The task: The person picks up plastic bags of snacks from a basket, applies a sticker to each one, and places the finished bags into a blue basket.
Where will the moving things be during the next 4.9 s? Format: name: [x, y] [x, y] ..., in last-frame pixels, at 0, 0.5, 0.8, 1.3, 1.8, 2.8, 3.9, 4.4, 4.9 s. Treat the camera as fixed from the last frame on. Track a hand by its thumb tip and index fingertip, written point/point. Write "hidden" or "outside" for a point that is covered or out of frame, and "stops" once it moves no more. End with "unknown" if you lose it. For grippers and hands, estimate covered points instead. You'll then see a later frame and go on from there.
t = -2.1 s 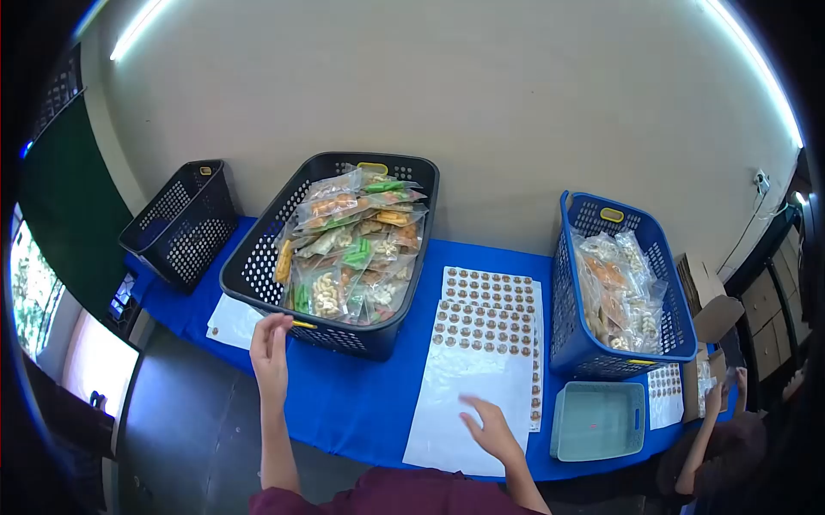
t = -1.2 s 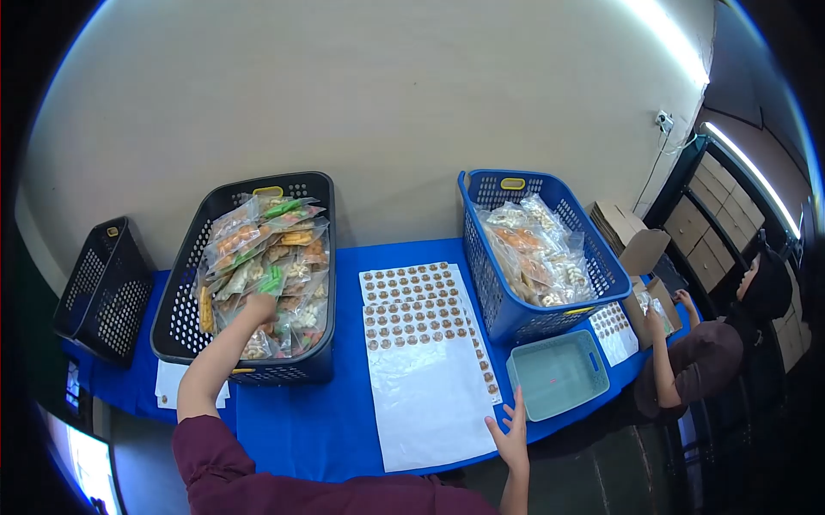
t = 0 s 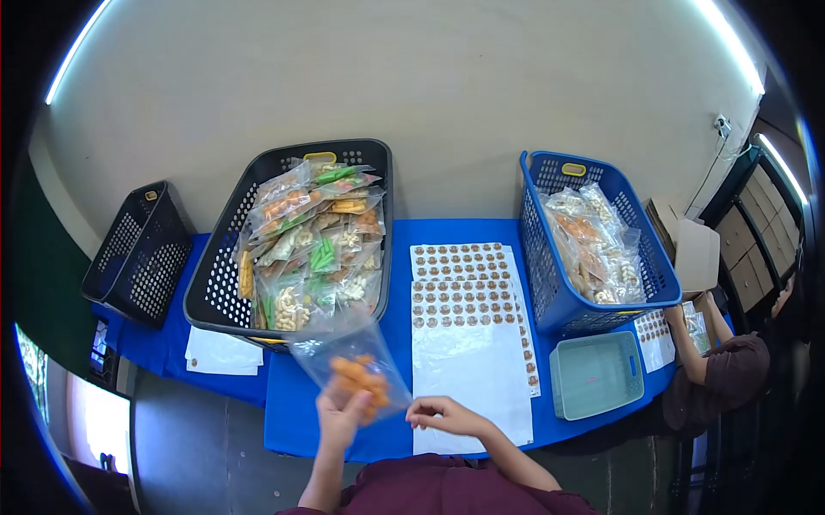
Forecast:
clear bag of orange snack balls: [351, 370] [271, 260] [275, 261] [274, 263] [267, 263] [579, 359] [606, 341] [596, 338] [610, 339]
round brown sticker: [419, 322] [419, 322] [419, 321] [417, 333] [520, 383] [664, 379] [631, 346] stops
left hand: [369, 392]/[363, 367] [291, 275]/[282, 265] [296, 275]/[288, 268] [296, 279]/[284, 269] [292, 284]/[280, 268] [588, 371]/[588, 365] [619, 360]/[609, 343] [611, 356]/[603, 342] [621, 358]/[611, 343]
right hand: [414, 418]/[409, 421] [420, 338]/[427, 319] [418, 337]/[420, 320] [423, 347]/[419, 333] [527, 383]/[523, 380] [656, 381]/[656, 374] [623, 346]/[628, 336] [627, 341]/[631, 329] [628, 346]/[635, 337]

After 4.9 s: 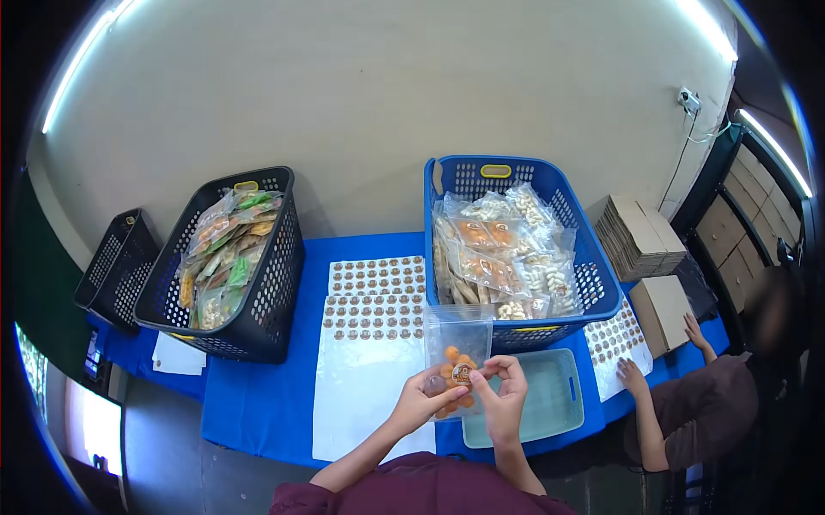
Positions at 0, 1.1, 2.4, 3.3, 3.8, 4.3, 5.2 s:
clear bag of orange snack balls: [458, 363] [458, 370] [458, 375] [485, 401] [504, 429] [526, 439] [495, 438]
round brown sticker: [463, 373] [458, 379] [456, 384] [483, 413] [500, 438] [522, 448] [487, 448]
left hand: [463, 388]/[462, 368] [458, 389]/[461, 378] [459, 392]/[462, 381] [475, 408]/[479, 395] [489, 433]/[494, 426] [521, 444]/[519, 439] [486, 441]/[485, 435]
right hand: [473, 374]/[487, 364] [470, 382]/[483, 373] [469, 373]/[470, 366] [482, 424]/[493, 398] [511, 439]/[511, 424] [533, 450]/[533, 440] [510, 450]/[503, 441]

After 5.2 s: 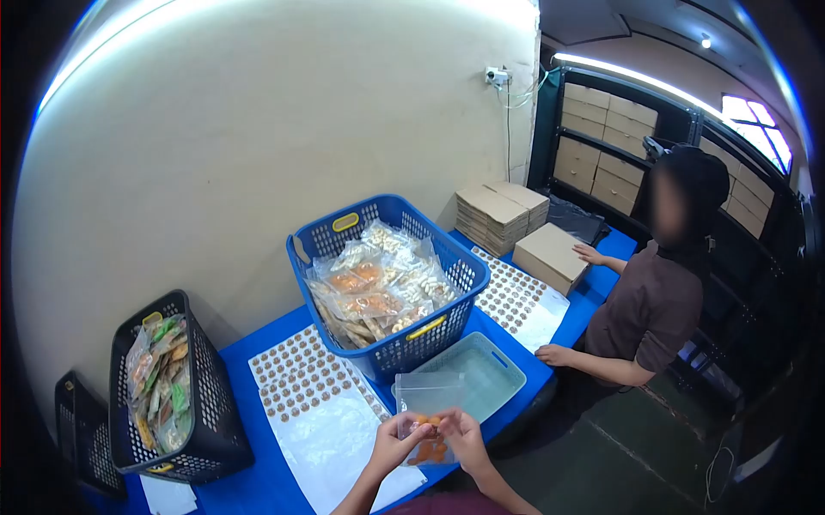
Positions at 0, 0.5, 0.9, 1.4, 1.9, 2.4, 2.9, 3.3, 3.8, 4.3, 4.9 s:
clear bag of orange snack balls: [429, 420] [393, 434] [358, 449] [322, 473] [297, 474] [264, 437] [384, 415] [409, 445] [409, 416] [392, 421] [413, 410]
round brown sticker: [428, 430] [384, 442] [338, 458] [288, 482] hidden hidden hidden hidden hidden hidden [428, 398]
left hand: [425, 426]/[424, 424] [377, 444]/[380, 441] [326, 453]/[336, 451] [272, 454]/[278, 458] [256, 457]/[260, 463] [219, 421]/[232, 431] [375, 376]/[388, 389] [430, 389]/[439, 400] [421, 389]/[416, 389] [381, 397]/[383, 405] [389, 365]/[399, 368]
right hand: [443, 421]/[436, 418] [391, 436]/[386, 432] [340, 466]/[342, 450] [314, 488]/[318, 467] [274, 483]/[283, 483] [313, 456]/[314, 440] [414, 444]/[474, 397] [435, 436]/[426, 422] [431, 392]/[430, 387] [432, 421]/[438, 414] [455, 395]/[431, 405]

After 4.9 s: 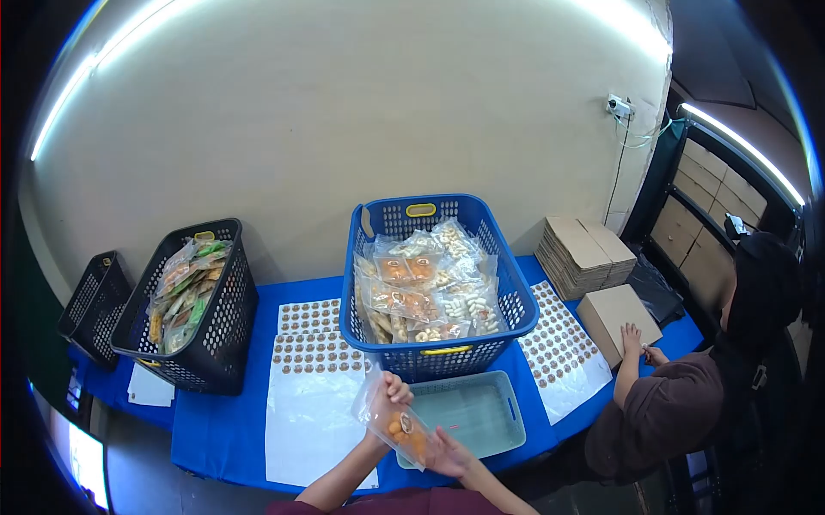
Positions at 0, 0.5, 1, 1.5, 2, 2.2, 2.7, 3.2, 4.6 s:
clear bag of orange snack balls: [397, 421] [419, 412] [425, 370] [429, 328] stops
round brown sticker: [405, 422] [417, 418] [424, 374] hidden hidden hidden hidden hidden hidden
clear bag of yellow snack sticks: [156, 327] [156, 327] [156, 327] [156, 327] [156, 327] [156, 327] [156, 327] hidden [139, 263]
left hand: [379, 375]/[388, 382] [382, 398]/[392, 388] [379, 377]/[388, 360] [350, 330]/[329, 306] [185, 387]/[171, 373] [158, 392]/[147, 380] [128, 351]/[122, 340] [148, 286]/[148, 280] [136, 277]/[136, 277]
right hand: [434, 431]/[408, 428] [444, 431]/[438, 424] [497, 427]/[497, 409] [530, 445]/[531, 431] [438, 411]/[495, 387] [317, 419]/[372, 383] [252, 444]/[261, 408] [297, 420]/[302, 403] [321, 445]/[338, 432]

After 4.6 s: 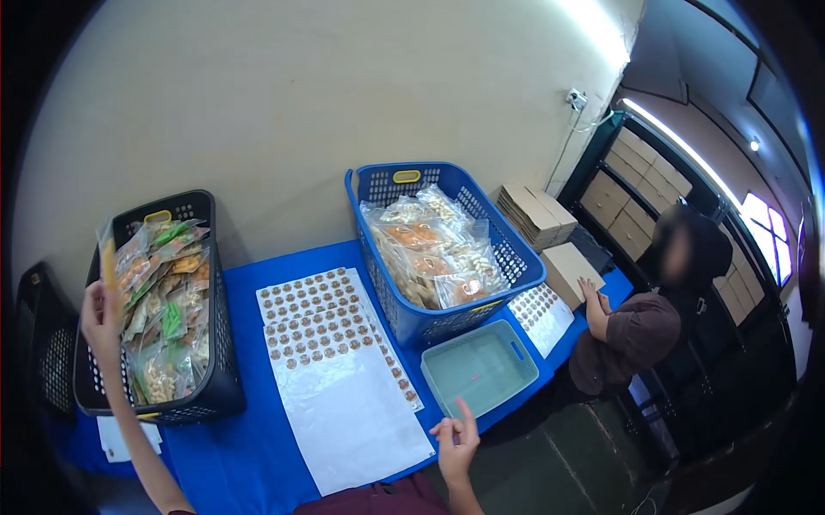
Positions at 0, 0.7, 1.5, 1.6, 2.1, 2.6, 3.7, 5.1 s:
clear bag of yellow snack sticks: [110, 268] [388, 395] [168, 440] [167, 442] [172, 432] [169, 422] [166, 413] [242, 449]
round brown sticker: [291, 363] [291, 363] [291, 363] [291, 363] [291, 363] [291, 363] [295, 375] [360, 370]
left hand: [107, 292]/[106, 291] [350, 425]/[336, 394] [162, 443]/[160, 427] [161, 443]/[158, 428] [169, 432]/[166, 420] [164, 422]/[160, 412] [155, 416]/[157, 405] [252, 457]/[238, 438]
right hand: [446, 422]/[458, 400] [385, 428]/[387, 396] [294, 385]/[297, 365] [292, 383]/[298, 358] [297, 381]/[296, 358] [296, 381]/[296, 357] [298, 387]/[294, 378] [370, 372]/[366, 366]

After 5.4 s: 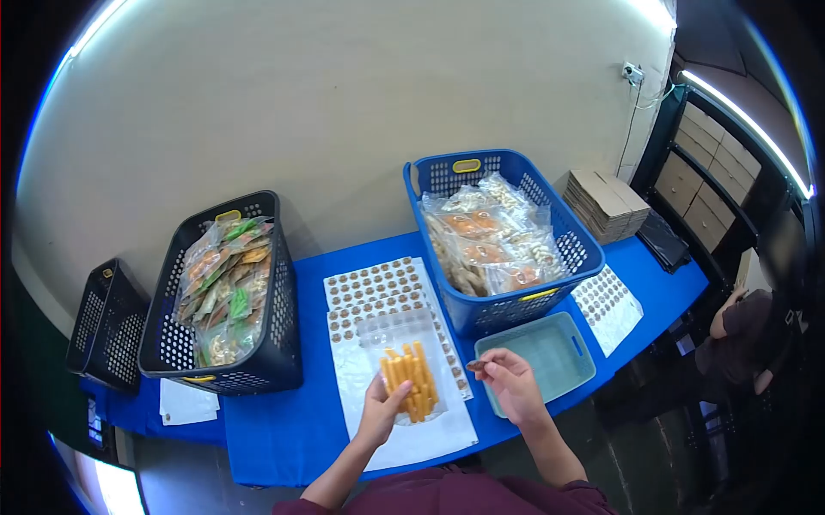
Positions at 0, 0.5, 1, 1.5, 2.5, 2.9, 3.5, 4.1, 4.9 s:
clear bag of yellow snack sticks: [405, 370] [536, 350] [570, 354] [570, 365] [580, 363] [601, 368] [564, 358] [560, 356] [591, 357]
round brown sticker: [476, 366] [540, 360] [569, 361] [572, 372] [578, 374] [599, 377] [561, 367] [559, 365] [590, 366]
left hand: [407, 383]/[403, 365] [530, 357]/[526, 343] [573, 368]/[564, 350] [572, 377]/[563, 360] [586, 379]/[574, 356] [603, 384]/[595, 361] [562, 359]/[553, 365] [562, 352]/[553, 353] [595, 369]/[584, 351]
right hand: [487, 368]/[483, 361] [552, 357]/[554, 342] [582, 359]/[590, 347] [581, 371]/[593, 358] [584, 363]/[588, 344] [612, 360]/[609, 350] [572, 362]/[575, 339] [574, 365]/[568, 351] [602, 358]/[593, 358]

